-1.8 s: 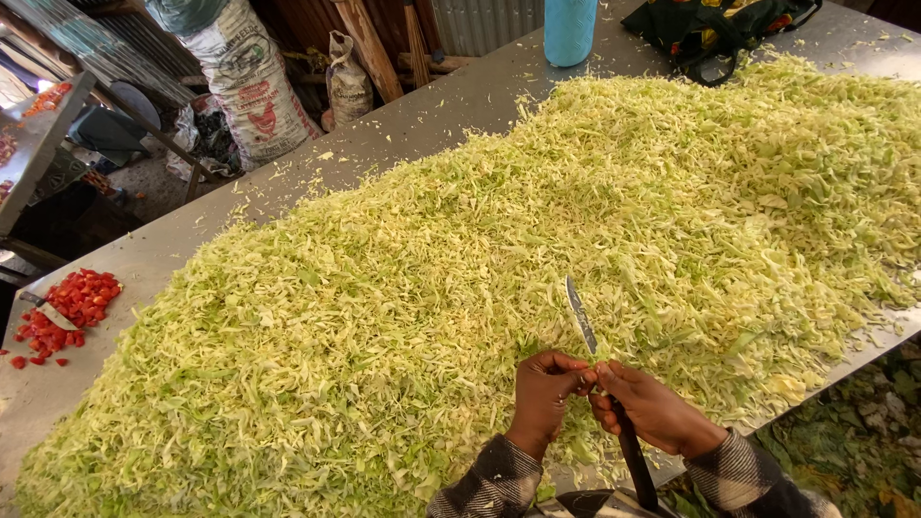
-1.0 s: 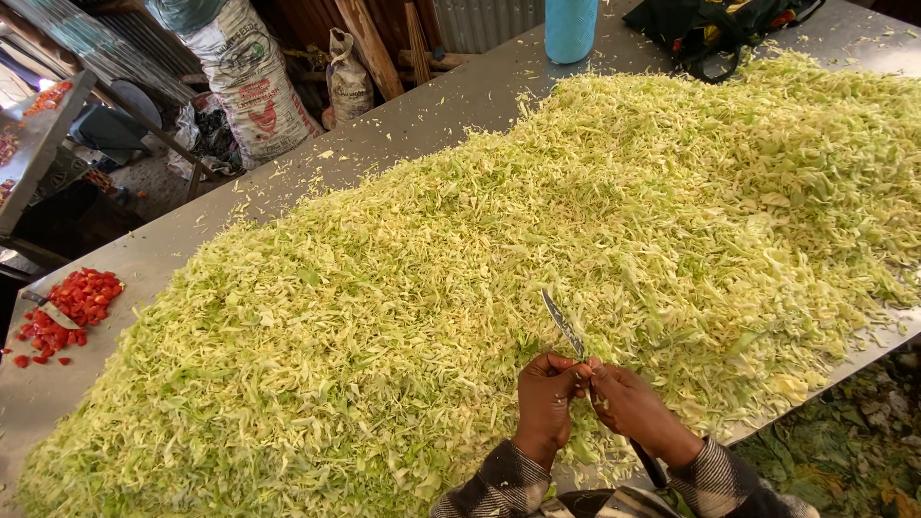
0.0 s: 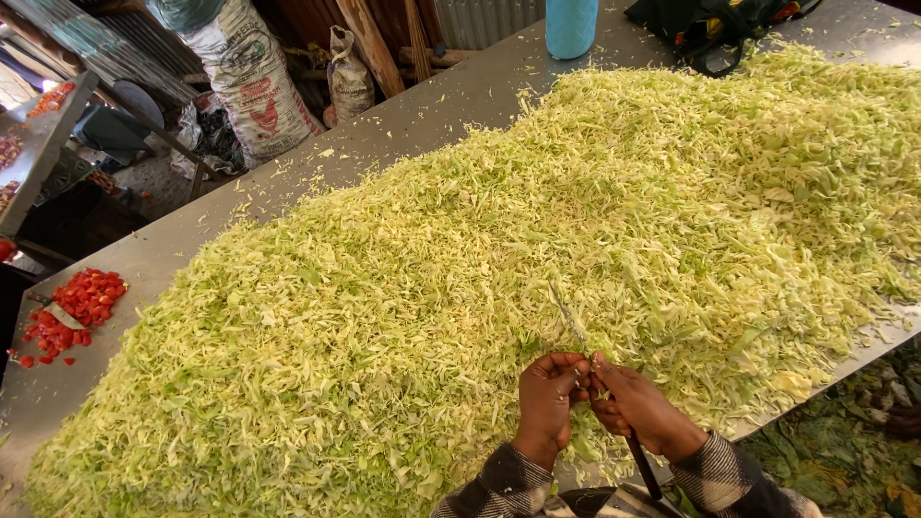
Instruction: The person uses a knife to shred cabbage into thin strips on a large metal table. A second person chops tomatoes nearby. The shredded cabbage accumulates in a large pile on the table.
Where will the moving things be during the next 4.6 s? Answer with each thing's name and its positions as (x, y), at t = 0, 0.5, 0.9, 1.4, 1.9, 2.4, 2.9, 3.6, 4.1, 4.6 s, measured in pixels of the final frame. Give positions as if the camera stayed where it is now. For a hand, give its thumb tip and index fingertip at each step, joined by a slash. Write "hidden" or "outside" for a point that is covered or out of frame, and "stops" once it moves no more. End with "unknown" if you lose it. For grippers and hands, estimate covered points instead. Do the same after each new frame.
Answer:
black-handled kitchen knife: (604, 386) (602, 383) (647, 347) (738, 327) (633, 349) (620, 359) (624, 377) stops
small green cabbage leaf scrap: (590, 368) (585, 373) (575, 348) (599, 352) (596, 356) (585, 351) (604, 369) stops
left hand: (585, 363)/(582, 360) (586, 365)/(566, 357) (581, 354)/(559, 336) (611, 359)/(594, 342) (593, 353)/(593, 345) (587, 352)/(582, 342) (595, 365)/(597, 360) stops
right hand: (598, 357)/(591, 393) (597, 367)/(572, 380) (638, 347)/(640, 364) (711, 338)/(727, 336) (611, 354)/(627, 357) (605, 362)/(595, 348) (620, 358)/(602, 374) (614, 360)/(607, 382) (623, 354)/(614, 385) (619, 350)/(610, 385)

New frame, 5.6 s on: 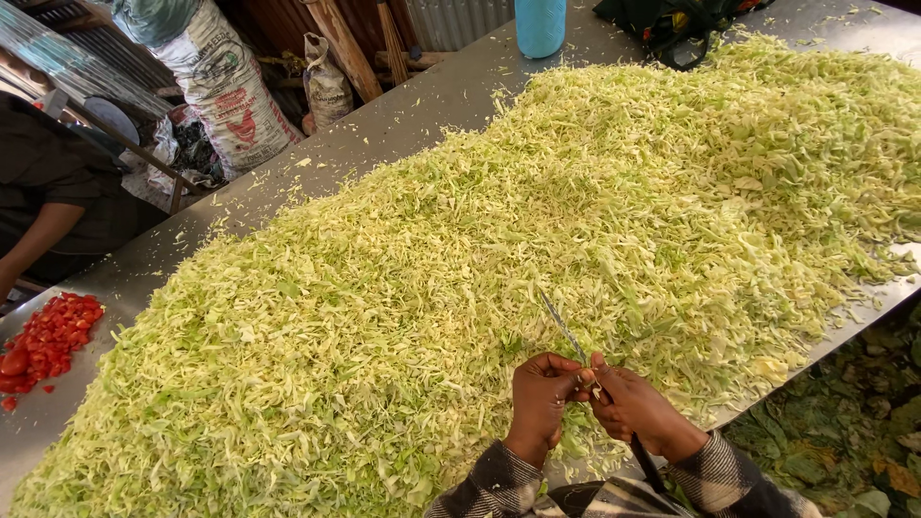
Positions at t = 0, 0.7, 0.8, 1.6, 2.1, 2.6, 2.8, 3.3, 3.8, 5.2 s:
black-handled kitchen knife: (602, 390) (603, 394) (600, 388) (701, 320) (763, 353) (642, 367) (631, 369) (631, 353) (629, 381) (620, 389)
small pale cabbage piece: hidden hidden hidden hidden (555, 245) (602, 356) (590, 358) (594, 362) (608, 370) (601, 366)
left hand: (585, 369)/(579, 369) (575, 364)/(572, 367) (572, 367)/(572, 366) (661, 349)/(674, 335) (554, 242)/(555, 242) (595, 352)/(603, 348) (580, 356)/(588, 344) (600, 362)/(596, 353) (605, 365)/(584, 349) (604, 357)/(577, 336)
right hand: (596, 360)/(594, 395) (598, 359)/(594, 398) (596, 361)/(584, 396) (684, 306)/(695, 329) (751, 341)/(757, 370) (619, 347)/(612, 349) (600, 360)/(599, 355) (601, 368)/(609, 363) (621, 362)/(615, 380) (612, 358)/(617, 391)

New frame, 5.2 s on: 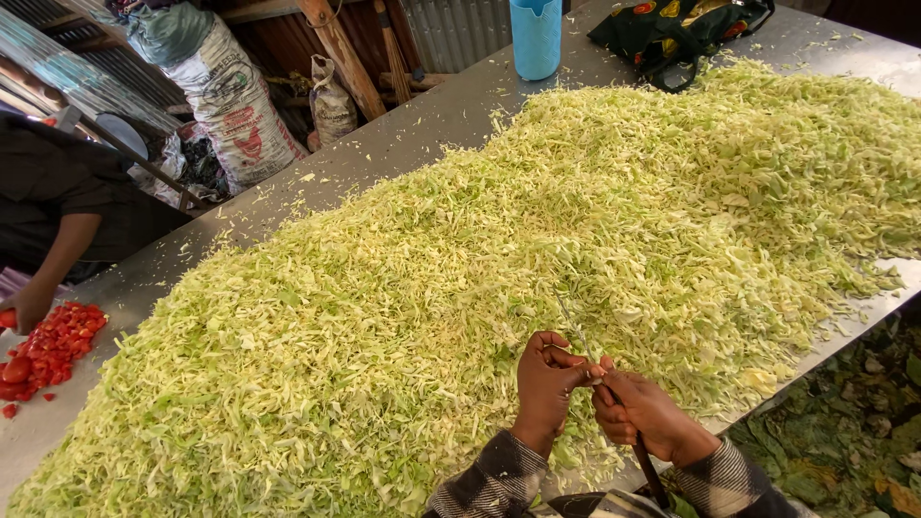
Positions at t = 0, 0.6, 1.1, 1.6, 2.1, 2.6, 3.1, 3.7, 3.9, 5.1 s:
black-handled kitchen knife: (610, 397) (613, 390) (642, 381) (797, 330) (711, 280) (770, 260) (659, 248) (670, 155) (671, 191) (510, 304)
small pale cabbage piece: (591, 374) (593, 371) (625, 370) hidden hidden hidden hidden hidden hidden hidden
bunch of shredded cabbage: hidden hidden hidden (712, 356) (653, 282) (643, 214) (593, 209) hidden hidden hidden
left hand: (594, 365)/(568, 345) (593, 370)/(567, 339) (628, 367)/(596, 336) (718, 441)/(708, 388) (616, 312)/(635, 300) (594, 267)/(556, 251) (554, 312)/(536, 262) (494, 162)/(473, 140) (509, 173)/(498, 167) (467, 306)/(462, 299)
right hand: (602, 366)/(607, 398) (611, 363)/(597, 385) (639, 362)/(627, 386) (771, 319)/(771, 316) (702, 275)/(695, 261) (754, 242)/(748, 232) (653, 236)/(651, 238) (656, 170)/(639, 143) (659, 199)/(648, 185) (487, 298)/(491, 308)

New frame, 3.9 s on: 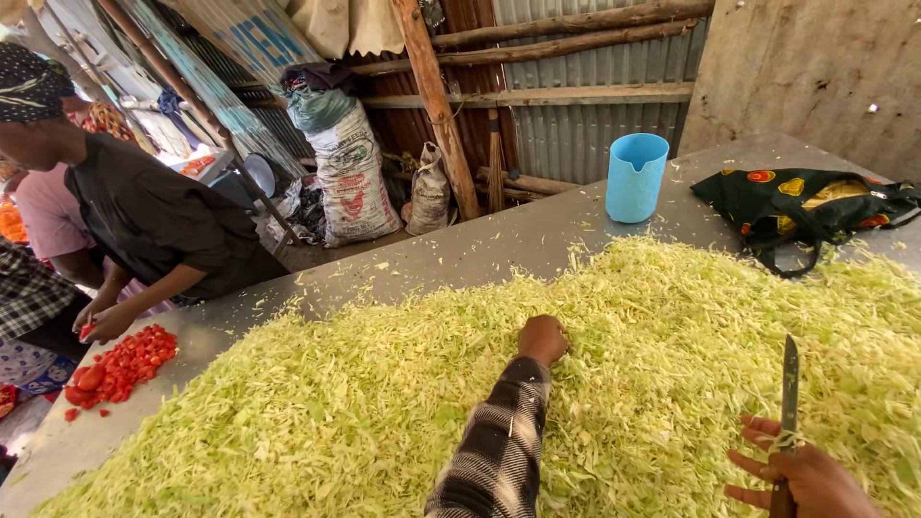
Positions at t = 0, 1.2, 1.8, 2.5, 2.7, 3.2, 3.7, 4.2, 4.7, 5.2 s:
black-handled kitchen knife: (787, 453) outside outside outside outside outside outside outside outside outside
left hand: (571, 337)/(560, 324) outside/(470, 508) outside outside outside outside outside outside outside outside
right hand: (767, 461)/(752, 426) outside outside outside outside outside outside outside outside outside

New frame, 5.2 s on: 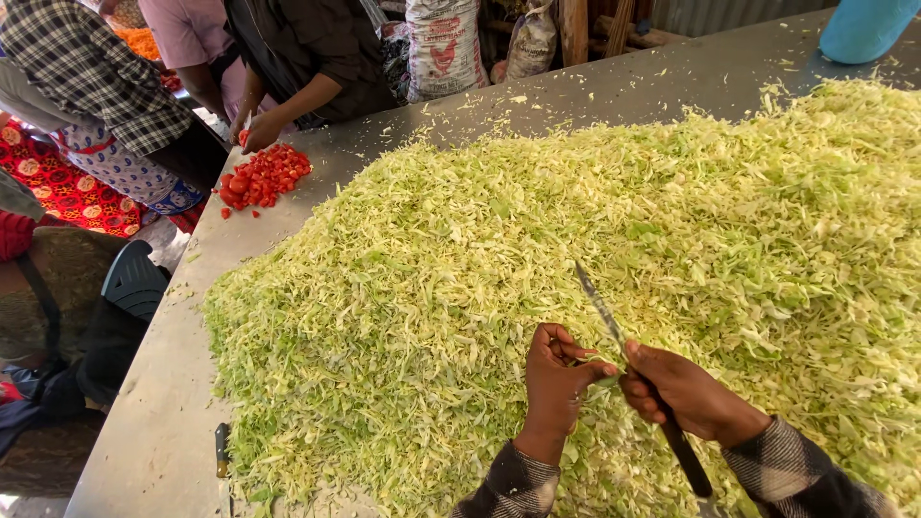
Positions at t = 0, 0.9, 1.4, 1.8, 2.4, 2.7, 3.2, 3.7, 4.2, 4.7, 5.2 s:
black-handled kitchen knife: (639, 376) (665, 397) (653, 383) (654, 393) (660, 397) (662, 408) (661, 413) (650, 399) (662, 406) stops
broad green cabbage leaf piece: (609, 364) (635, 394) (631, 374) (631, 374) (635, 381) (633, 380) (631, 399) (621, 376) (627, 380) (634, 386) (639, 379)
left hand: (610, 358)/(573, 338) (654, 393)/(600, 345) (627, 364)/(618, 365) (632, 377)/(615, 370) (643, 387)/(608, 354) (642, 378)/(601, 355) (649, 399)/(607, 364) (624, 380)/(596, 362) (632, 386)/(603, 369) (633, 383)/(607, 373) (639, 380)/(617, 371)
right hand: (631, 343)/(634, 381) (651, 375)/(650, 405) (645, 349)/(651, 394) (643, 369)/(633, 394) (649, 374)/(645, 406) (651, 378)/(656, 409) (649, 389)/(654, 419) (641, 364)/(647, 404) (645, 379)/(646, 407) (655, 378)/(652, 405) (667, 369)/(671, 418)

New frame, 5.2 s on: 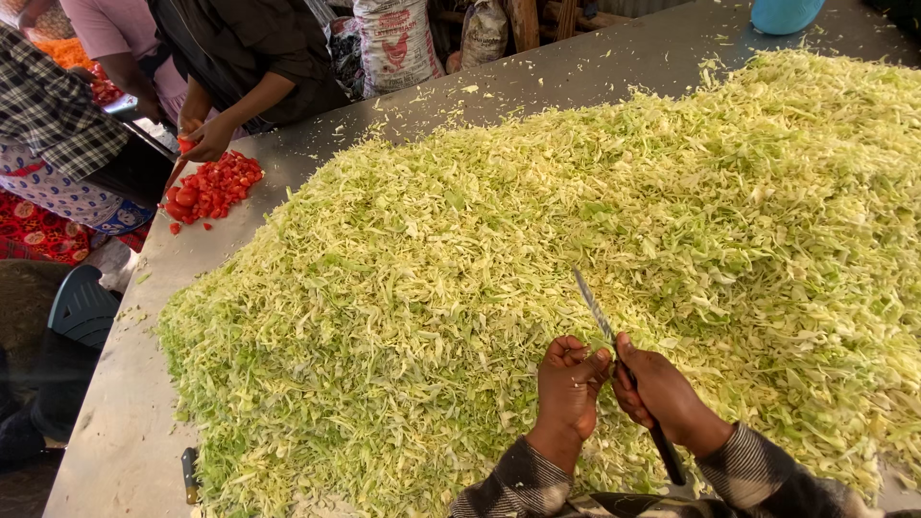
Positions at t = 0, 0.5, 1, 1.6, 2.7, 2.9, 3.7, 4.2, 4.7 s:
black-handled kitchen knife: (627, 373) (635, 382) (642, 391) (643, 396) (635, 386) (634, 375) (642, 386) (644, 370) (650, 382)
broad green cabbage leaf piece: (602, 351) (604, 353) (609, 370) (610, 364) (606, 359) (608, 359) (619, 361) (628, 355) (629, 358)
left hand: (601, 352)/(581, 346) (610, 355)/(581, 346) (619, 379)/(591, 347) (617, 363)/(579, 347) (612, 361)/(573, 351) (601, 353)/(577, 349) (615, 356)/(592, 353) (626, 355)/(622, 349) (625, 359)/(597, 350)
right hand: (626, 339)/(633, 386) (620, 343)/(636, 385) (633, 351)/(629, 391) (628, 352)/(659, 403) (623, 351)/(641, 398) (633, 341)/(637, 381) (637, 356)/(637, 389) (638, 342)/(645, 377) (641, 345)/(637, 379)

